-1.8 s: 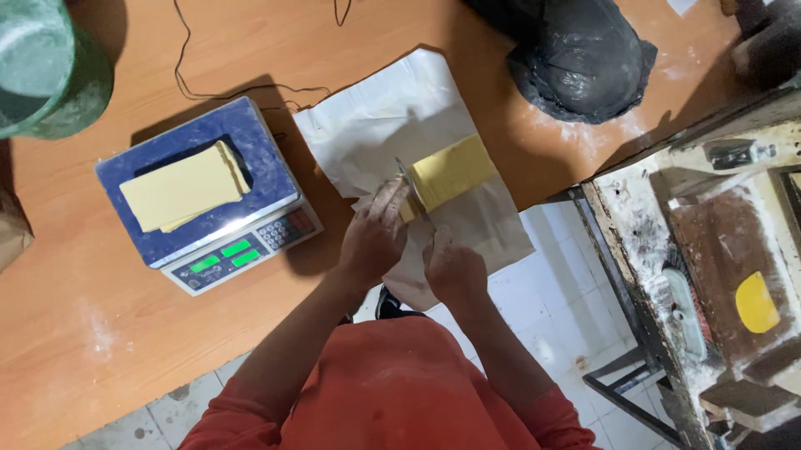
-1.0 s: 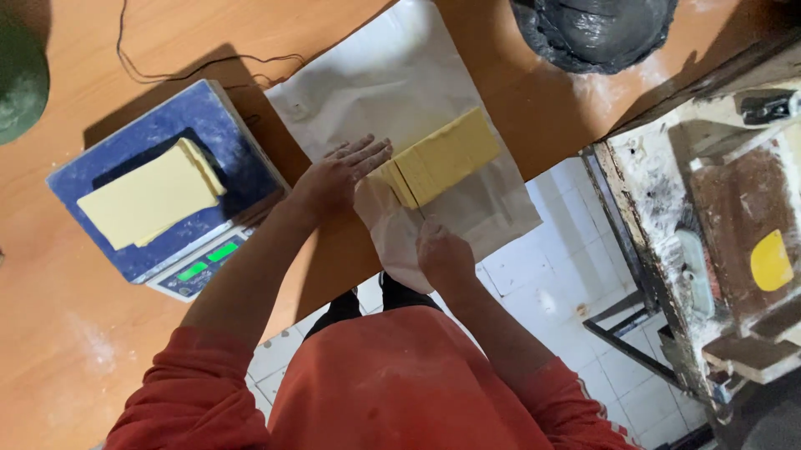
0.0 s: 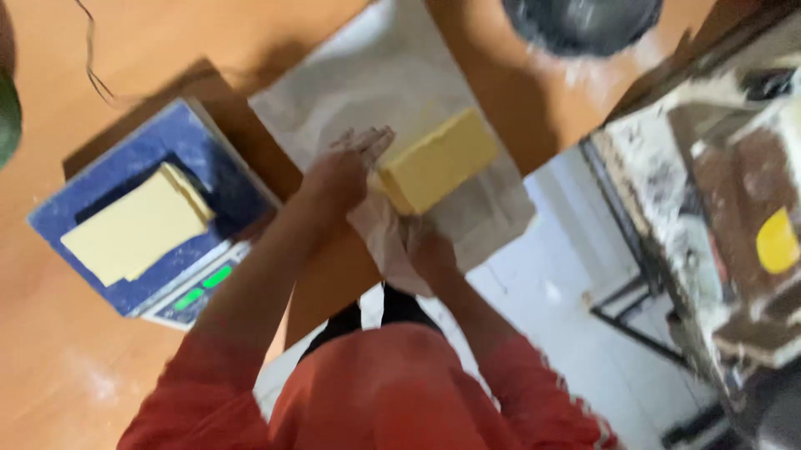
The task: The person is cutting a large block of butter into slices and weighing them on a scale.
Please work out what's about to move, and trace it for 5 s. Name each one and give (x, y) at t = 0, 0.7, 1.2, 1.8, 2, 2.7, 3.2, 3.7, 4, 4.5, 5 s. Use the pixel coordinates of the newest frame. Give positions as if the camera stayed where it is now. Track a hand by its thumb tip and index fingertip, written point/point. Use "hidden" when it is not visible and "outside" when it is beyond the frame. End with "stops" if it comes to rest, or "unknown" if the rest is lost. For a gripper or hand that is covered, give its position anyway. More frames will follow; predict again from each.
kitchen knife: (405, 217) (389, 204) (351, 233) (414, 244) (389, 271) (383, 316) (371, 241) (401, 234) (457, 229) (526, 200) (521, 183)
white butter wrapper: (398, 140) (407, 177) (407, 177) (407, 177) (407, 177) (407, 177) (407, 177) (407, 177) (407, 177) (407, 177) (421, 178)
broad butter slice: (396, 190) (350, 210) (302, 258) (144, 217) (145, 227) stops
small butter piece: hidden hidden hidden (396, 232) (365, 242) (355, 282) (348, 310) (79, 276) hidden hidden hidden
left hand: (359, 172)/(389, 131) (320, 251)/(331, 208) (248, 292)/(256, 280) (128, 229)/(35, 208) (256, 277)/(236, 248) (359, 317)/(354, 316) (343, 321)/(337, 317) (97, 240)/(14, 247) (381, 286)/(379, 269) (423, 267)/(423, 245) (443, 210)/(444, 169)
right hand: (420, 236)/(424, 237) (414, 246)/(419, 230) (404, 262)/(414, 254) (442, 279)/(451, 269) (401, 296)/(410, 292) (397, 328)/(410, 318) (409, 276)/(411, 272) (433, 265)/(437, 275) (472, 278)/(466, 270) (525, 243)/(520, 240) (527, 214)/(530, 212)

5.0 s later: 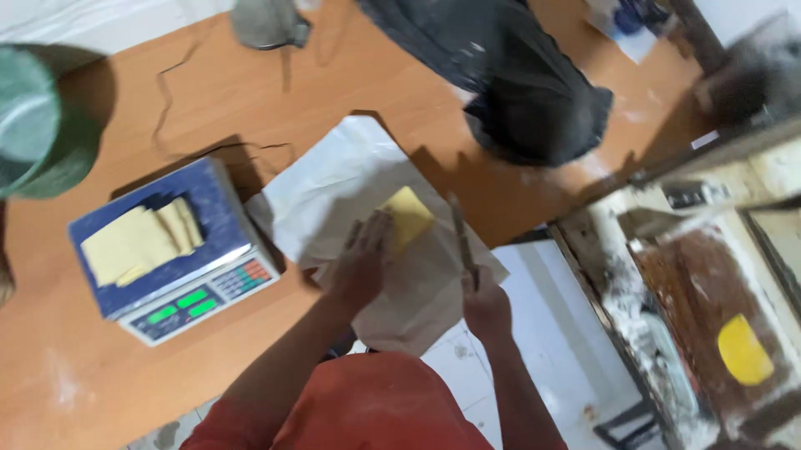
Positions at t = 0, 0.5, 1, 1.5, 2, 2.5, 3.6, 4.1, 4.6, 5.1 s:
kitchen knife: (463, 244) (435, 224) (426, 228) (425, 230) (465, 207) (364, 265) (297, 314) (297, 315) (323, 329) (372, 332)
thick butter slice: hidden hidden (435, 207) (435, 207) (457, 177) (354, 251) (280, 303) (278, 301) (207, 282) (154, 241)
left hand: (387, 259)/(388, 220) (383, 251)/(397, 211) (383, 248)/(396, 208) (378, 250)/(392, 210) (390, 252)/(393, 208) (284, 262)/(344, 256) (187, 306)/(249, 287) (171, 307)/(236, 281) (89, 302)/(151, 273) (172, 259)/(141, 223)
right hand: (466, 272)/(473, 272) (442, 260)/(449, 263) (436, 279)/(437, 281) (438, 271)/(444, 254) (481, 235)/(470, 249) (384, 291)/(378, 309) (314, 334)/(324, 330) (313, 334)/(324, 332) (345, 347)/(352, 351) (389, 358)/(392, 361)

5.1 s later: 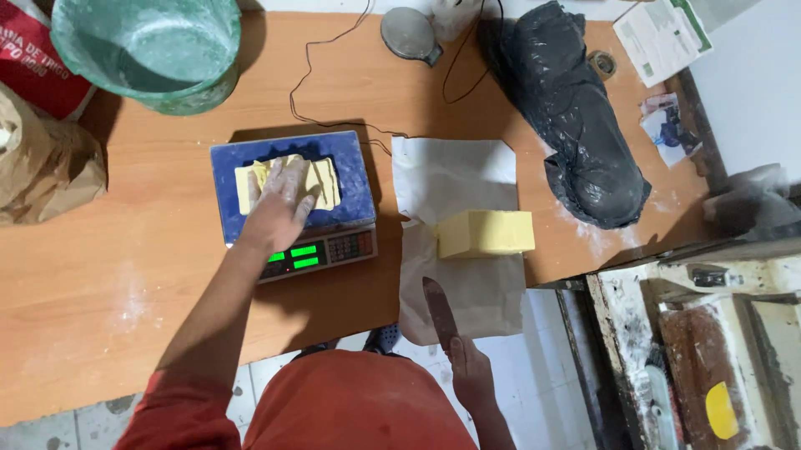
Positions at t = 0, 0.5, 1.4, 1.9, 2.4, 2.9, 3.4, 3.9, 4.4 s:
kitchen knife: (441, 315) (434, 301) (433, 290) (525, 282) (504, 248) (498, 242) (491, 245) (477, 259) (563, 243)
large butter block: (486, 234) (486, 234) (486, 234) (484, 231) (508, 222) (509, 219) (509, 218) (502, 218) (495, 224)
thick butter slice: (278, 176) (262, 177) stops
angular butter slice: hidden hidden hidden hidden hidden (533, 227) (533, 227) (533, 227) (587, 227)
left hand: (313, 194)/(296, 154) (356, 278)/(357, 254) (382, 312)/(385, 302) (415, 307)/(419, 296) (509, 251)/(525, 212) stops
right hand: (456, 339)/(450, 346) (443, 329)/(450, 313) (448, 315)/(458, 297) (516, 307)/(515, 310) (505, 281)/(509, 283) (500, 284)/(502, 280) (494, 286)/(496, 280) (482, 283)/(482, 276) (572, 274)/(565, 285)

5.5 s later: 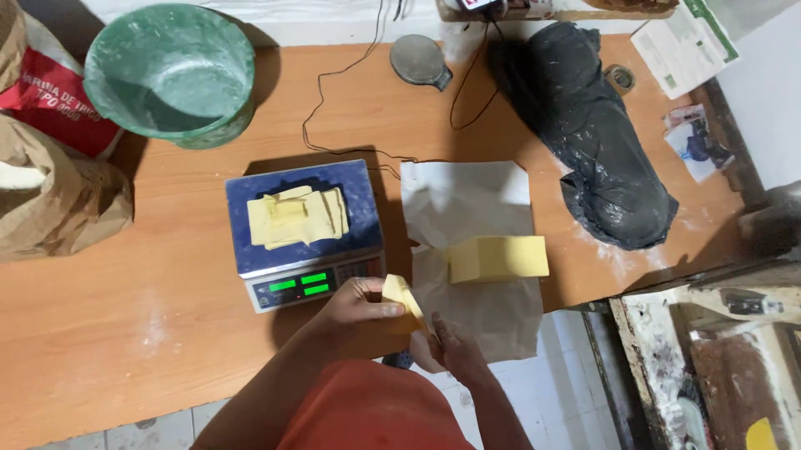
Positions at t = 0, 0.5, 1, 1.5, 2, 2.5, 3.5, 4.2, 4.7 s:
kitchen knife: (423, 325) (515, 325) (413, 329) (437, 341) (456, 351) (478, 361) (499, 340) (532, 329) (489, 298)
white butter wrapper: (472, 259) (472, 259) (472, 259) (472, 259) (472, 259) (472, 259) (472, 259) (466, 253) (468, 217)
angular butter slice: (400, 297) (281, 193) stops
thin butter scrap: hidden (520, 303) (412, 296) (426, 309) (451, 315) (477, 321) (433, 246) hidden hidden
left hand: (399, 311)/(408, 304) (314, 252)/(300, 193) (423, 348)/(402, 281) (443, 338)/(414, 286) (471, 337)/(445, 292) (491, 345)/(475, 300) (433, 248)/(431, 238) (438, 233)/(436, 232) (423, 237)/(420, 231)
right hand: (439, 315)/(437, 345) (512, 341)/(500, 359) (428, 340)/(431, 369) (434, 359)/(445, 377) (453, 375)/(468, 388) (474, 386)/(490, 400) (503, 366)/(507, 395) (541, 352)/(532, 357) (500, 310)/(488, 292)

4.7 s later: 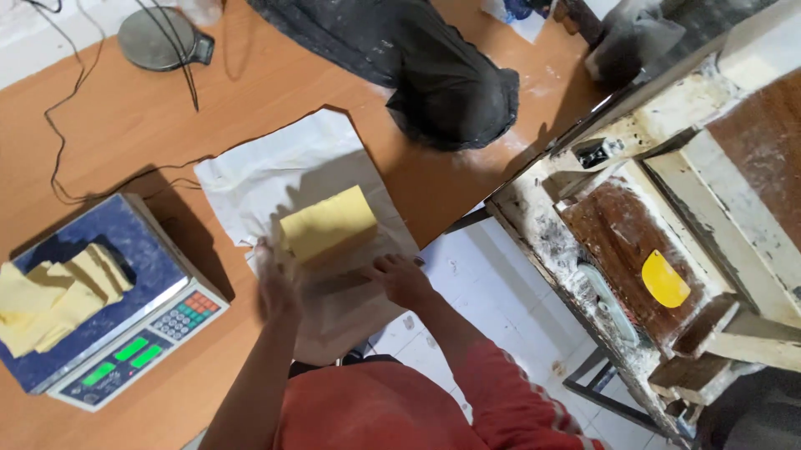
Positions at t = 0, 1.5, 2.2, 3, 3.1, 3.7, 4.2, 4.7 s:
translucent bag with dark contents: (630, 44) (671, 15) (574, 2) (487, 99) (505, 103) (553, 56) (632, 58) (632, 58)
clear plastic bag: hidden hidden hidden hidden hidden (623, 29) (604, 65) (475, 141)
left hand: (260, 251)/(266, 239) (391, 193)/(362, 164) (426, 156)/(402, 122) (480, 153)/(460, 132) (484, 148)/(475, 131) (521, 80)/(514, 64) (572, 70)/(557, 44) (445, 121)/(445, 110)
right hand: (384, 280)/(364, 269) (621, 6)/outside (612, 1)/outside (498, 148)/(498, 144) (504, 148)/(502, 148) (633, 53)/(638, 40) (635, 81)/(626, 80) (529, 156)/(515, 137)

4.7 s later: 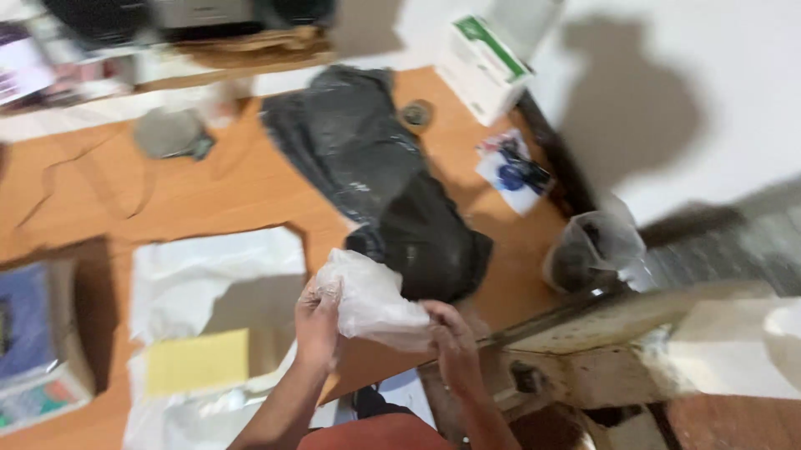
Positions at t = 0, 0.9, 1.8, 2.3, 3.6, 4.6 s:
translucent bag with dark contents: (595, 252) (595, 252) (595, 252) (569, 233) hidden hidden
clear plastic bag: (372, 302) (291, 359) (405, 376) hidden outside outside
crumpled clear plastic bag: hidden outside (460, 298) (579, 227) hidden hidden
left hand: (333, 281)/(343, 269) outside (446, 305)/(457, 284) (596, 268)/(574, 236) outside outside
right hand: (434, 329)/(427, 305) (302, 371)/(306, 359) (419, 383)/(417, 359) (419, 378)/(422, 363) (239, 426)/(235, 401) (16, 431)/(37, 422)

